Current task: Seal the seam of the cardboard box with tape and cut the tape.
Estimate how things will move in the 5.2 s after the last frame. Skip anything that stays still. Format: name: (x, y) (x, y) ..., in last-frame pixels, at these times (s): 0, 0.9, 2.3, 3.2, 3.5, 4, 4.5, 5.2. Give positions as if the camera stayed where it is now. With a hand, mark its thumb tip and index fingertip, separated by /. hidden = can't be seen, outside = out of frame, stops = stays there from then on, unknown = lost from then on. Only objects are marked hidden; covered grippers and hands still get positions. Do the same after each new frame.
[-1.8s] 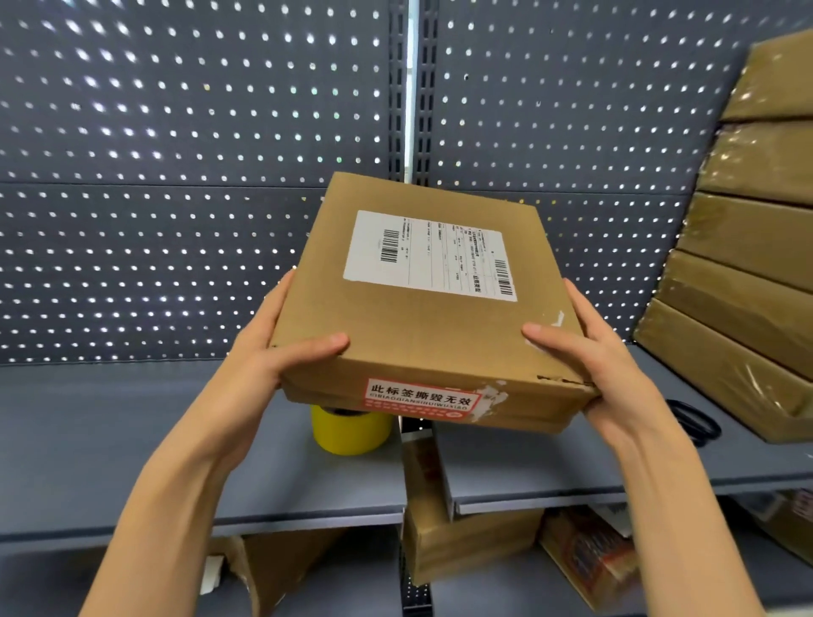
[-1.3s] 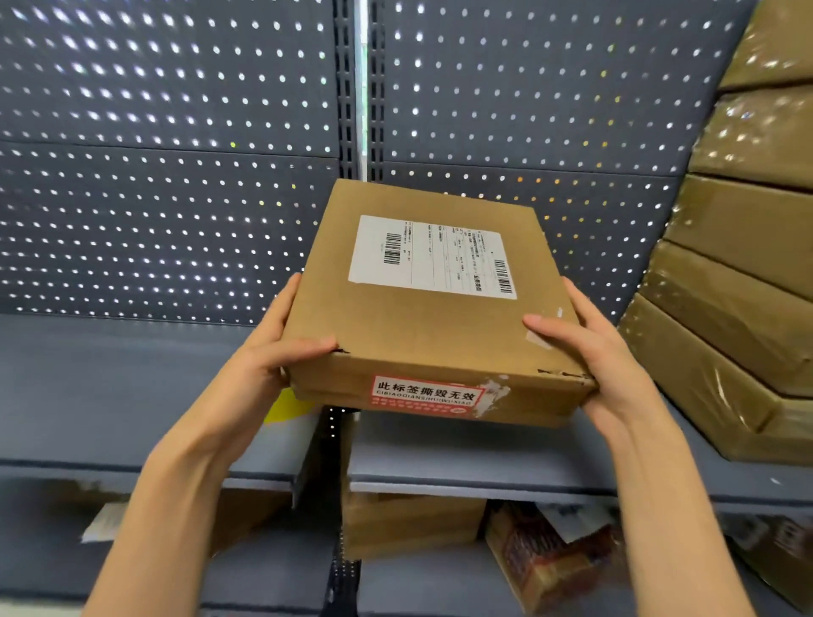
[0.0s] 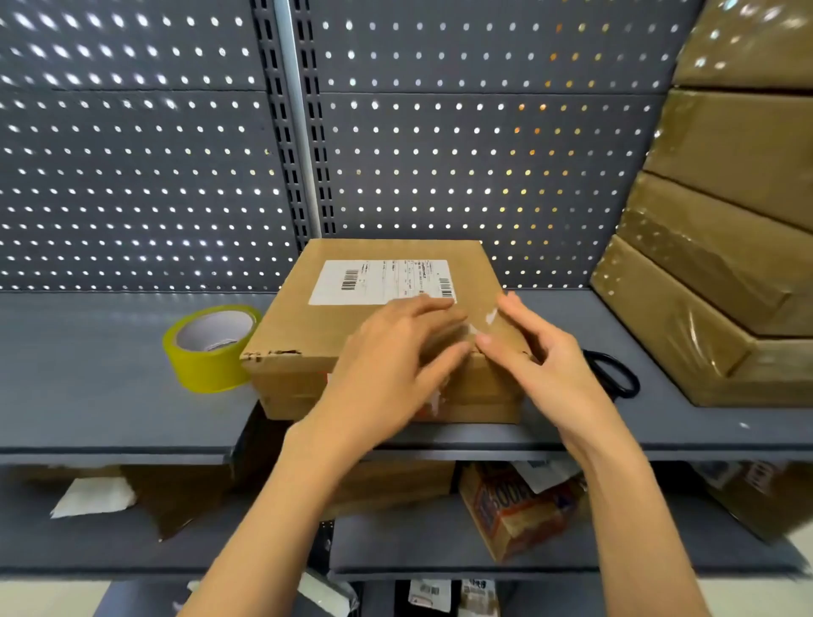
yellow tape roll: (213, 349) (213, 349) (213, 349) (213, 349) (213, 349) (195, 314) (257, 318) (394, 498)
left hand: (473, 337)/(467, 306) (511, 357)/(503, 324) (501, 350)/(502, 330) (252, 327)/(250, 309) (218, 360)/(221, 321) (211, 327)/(193, 310) (297, 354)/(280, 336) (452, 519)/(427, 483)
right hand: (479, 331)/(496, 283) (504, 362)/(507, 314) (512, 374)/(503, 334) (447, 328)/(442, 312) (397, 324)/(394, 318) (383, 334)/(383, 312) (305, 300)/(329, 218) (421, 499)/(391, 426)

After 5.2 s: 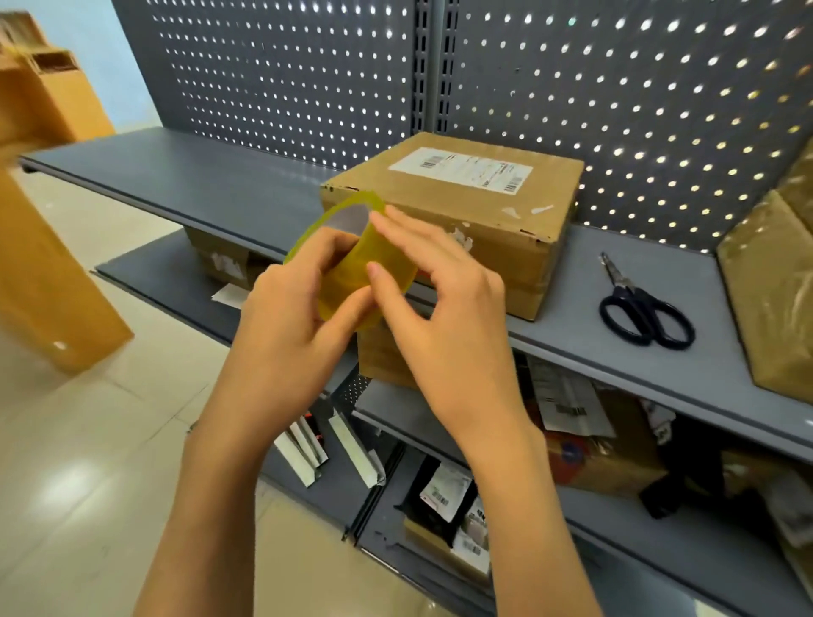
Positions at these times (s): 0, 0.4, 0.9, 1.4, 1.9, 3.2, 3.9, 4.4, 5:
yellow tape roll: (352, 254) (331, 236) (270, 211) (257, 213) (260, 205) (289, 197) (272, 209) (280, 209) (287, 203)
left hand: (384, 281)/(380, 258) (371, 263)/(358, 237) (341, 239)/(322, 216) (333, 254)/(321, 229) (335, 249)/(320, 227) (364, 251)/(343, 227) (349, 261)/(334, 236) (351, 268)/(336, 243) (351, 263)/(340, 236)
right hand: (371, 265)/(370, 210) (377, 237)/(396, 192) (348, 251)/(349, 214) (349, 257)/(345, 243) (347, 251)/(348, 242) (360, 256)/(368, 244) (349, 267)/(365, 247) (366, 264)/(384, 248) (373, 252)/(383, 239)

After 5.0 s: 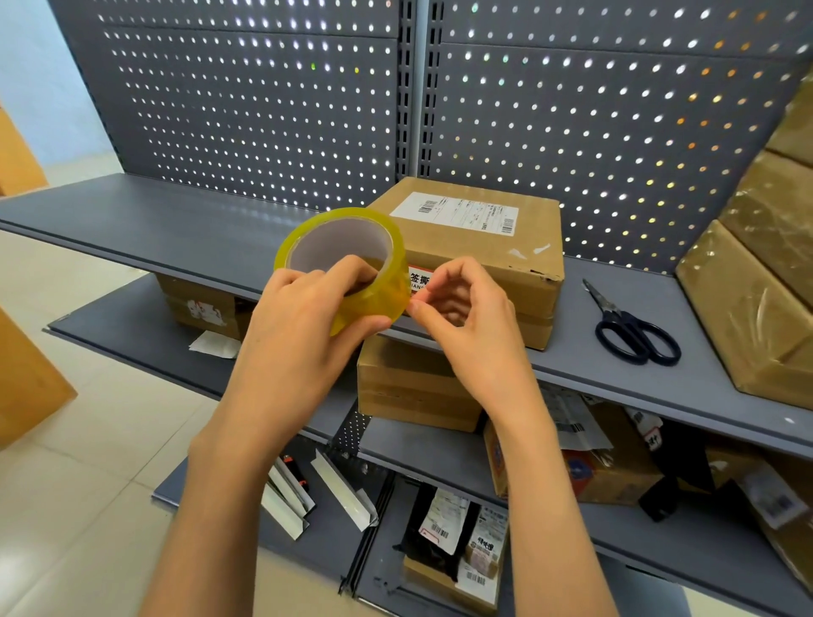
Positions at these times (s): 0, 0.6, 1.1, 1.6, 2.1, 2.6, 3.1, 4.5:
yellow tape roll: (343, 267) (348, 254) (353, 263) (363, 272) (351, 271) (350, 274) (343, 267) (341, 273)
right hand: (407, 302)/(419, 290) (408, 283)/(409, 269) (411, 297)/(409, 296) (417, 317)/(415, 325) (398, 306)/(414, 290) (402, 311)/(406, 300) (399, 308)/(405, 297) (398, 318)/(403, 302)

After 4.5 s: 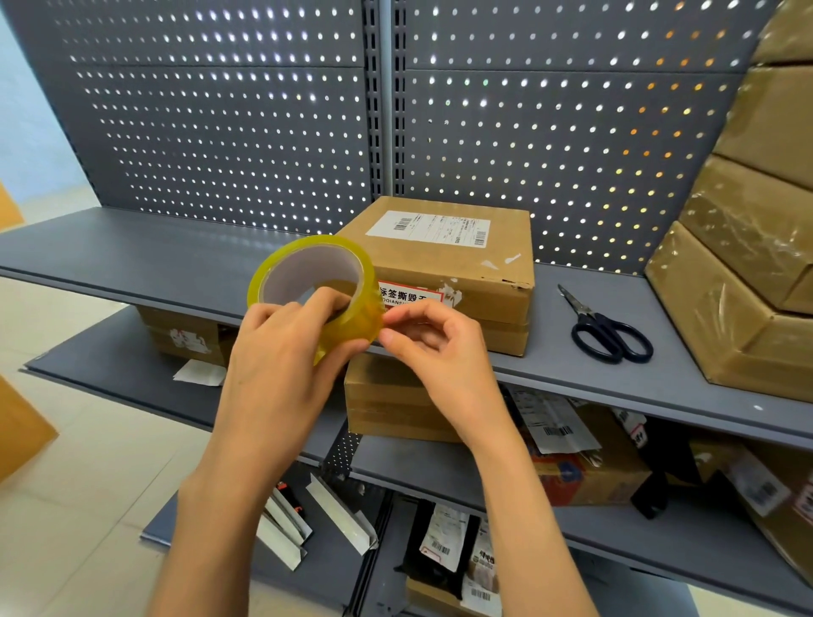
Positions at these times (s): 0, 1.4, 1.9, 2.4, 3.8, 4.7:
yellow tape roll: (316, 294) (314, 290) (324, 316) (354, 355) (397, 385) (489, 345)
left hand: (372, 339)/(353, 319) (369, 329)/(350, 315) (370, 335)/(345, 318) (391, 376)/(364, 335) (417, 333)/(425, 352) (518, 290)/(523, 312)
right hand: (376, 334)/(379, 319) (383, 313)/(378, 309) (371, 318)/(371, 319) (373, 322)/(381, 327) (441, 262)/(449, 274) (518, 230)/(525, 238)

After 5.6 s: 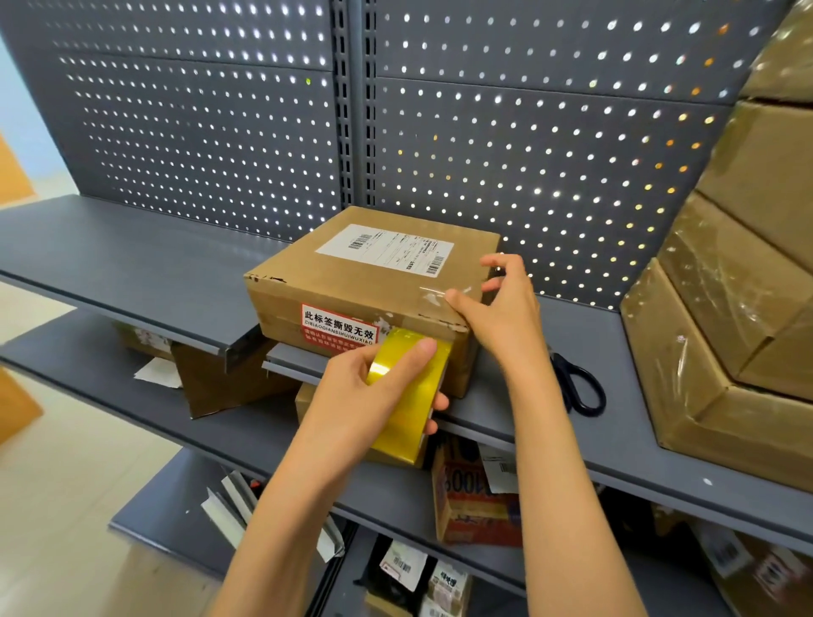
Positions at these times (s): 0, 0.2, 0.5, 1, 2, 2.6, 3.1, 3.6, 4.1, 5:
yellow tape roll: (405, 393) (404, 393) (403, 394) (405, 419) (389, 418) stops
dark-handled scissors: (573, 379) (573, 379) (573, 379) (573, 379) (573, 379) (549, 364) (536, 328) (500, 380) (524, 450) (486, 400)
left hand: (436, 340)/(443, 364) (436, 341)/(441, 361) (440, 340)/(445, 361) (427, 354)/(431, 394) (418, 369)/(421, 398) (416, 362)/(426, 376) stops
right hand: (448, 286)/(475, 259) (470, 276)/(467, 273) (423, 287)/(411, 273) (424, 288)/(414, 277) (432, 281)/(412, 277) (556, 371)/(578, 364) (536, 346)/(548, 348) (467, 406)/(512, 394) (499, 481)/(532, 460) (479, 421)/(492, 424)

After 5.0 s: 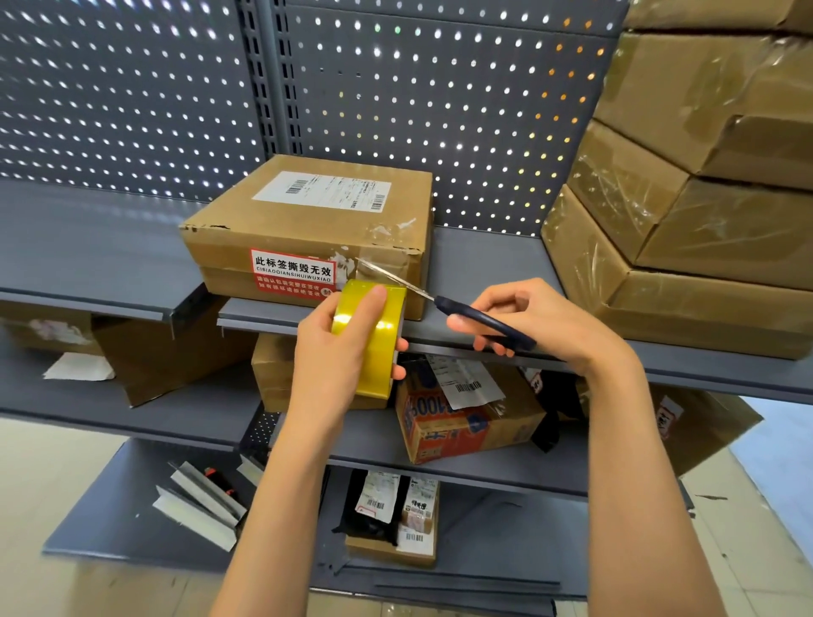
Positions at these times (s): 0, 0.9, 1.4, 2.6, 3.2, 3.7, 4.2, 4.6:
yellow tape roll: (368, 338) (369, 339) (358, 349) (415, 344) (408, 340) (405, 349) (385, 343) (392, 359)
dark-handled scissors: (451, 308) (454, 307) (442, 315) (481, 303) (500, 310) (530, 320) stops
left hand: (381, 284)/(390, 293) (383, 285)/(391, 291) (371, 292)/(382, 306) (439, 314)/(438, 316) (433, 318)/(431, 311) (431, 341)/(425, 331) (415, 319)/(408, 318) (437, 362)/(421, 330)
right hand: (448, 323)/(456, 332) (453, 325)/(464, 333) (436, 333)/(457, 335) (501, 305)/(501, 315) (416, 266)/(396, 281) (405, 274)/(403, 278) (406, 262)/(395, 268) (399, 278)/(405, 270)

